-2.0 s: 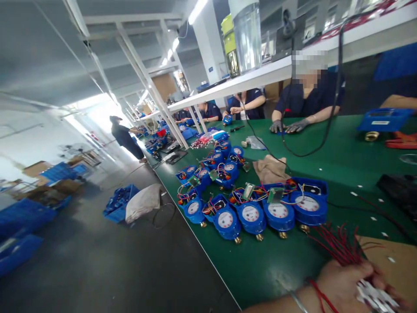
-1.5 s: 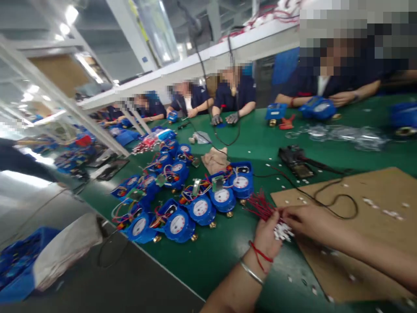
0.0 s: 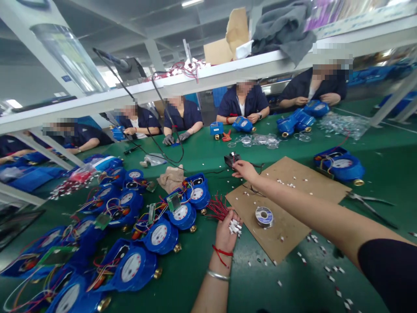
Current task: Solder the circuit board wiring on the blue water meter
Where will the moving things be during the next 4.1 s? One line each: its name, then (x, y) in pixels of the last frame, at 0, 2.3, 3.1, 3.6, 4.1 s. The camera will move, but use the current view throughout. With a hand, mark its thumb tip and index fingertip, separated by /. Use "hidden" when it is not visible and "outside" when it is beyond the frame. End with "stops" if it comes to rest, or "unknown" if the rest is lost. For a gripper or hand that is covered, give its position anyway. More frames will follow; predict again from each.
bundle of red wires with white connectors: (224, 216) (227, 216) (232, 214) (217, 256) (213, 297)
brown cardboard sheet: (285, 204) (282, 198) (280, 191) (289, 195) (289, 195)
few loose red and black wires: hidden hidden hidden (331, 214) (313, 205)
left hand: (233, 212)/(233, 210) (237, 212)/(239, 213) (244, 216)/(242, 214) (232, 255)/(231, 254) (215, 306)/(215, 291)
right hand: (233, 166)/(230, 168) (305, 226)/(300, 225) (293, 227)/(287, 222) (333, 215)/(335, 217) (316, 208)/(313, 208)

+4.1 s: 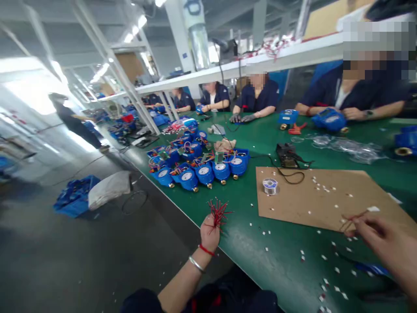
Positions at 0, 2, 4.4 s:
bundle of red wires with white connectors: (218, 216) (18, 217) (155, 141)
few loose red and black wires: (352, 222) (82, 165) hidden
clear plastic bag of red parts: hidden (96, 82) (179, 116)
left hand: (217, 220)/(220, 214) (34, 208)/(34, 214) (153, 141)/(155, 141)
right hand: (353, 223)/(352, 226) (74, 165)/(75, 172) (176, 118)/(180, 116)

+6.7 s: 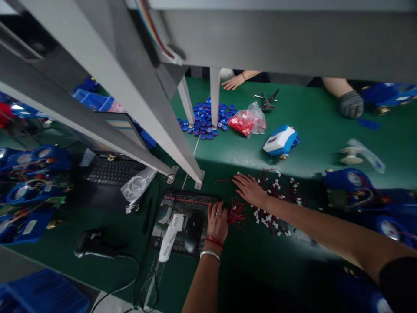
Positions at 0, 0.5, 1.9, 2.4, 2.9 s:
bundle of red wires with white connectors: (234, 214) (234, 213) (238, 220) (248, 216) (237, 220)
pile of red wires with white connectors: (275, 203) (274, 206) (265, 238) (270, 250) (263, 249)
left hand: (226, 216)/(228, 212) (226, 217)/(229, 211) (243, 227)/(239, 213) (261, 223)/(262, 219) (253, 224)/(250, 218)
right hand: (238, 191)/(232, 181) (276, 189)/(275, 178) (297, 227)/(298, 217) (275, 229)/(266, 219) (260, 226)/(255, 211)

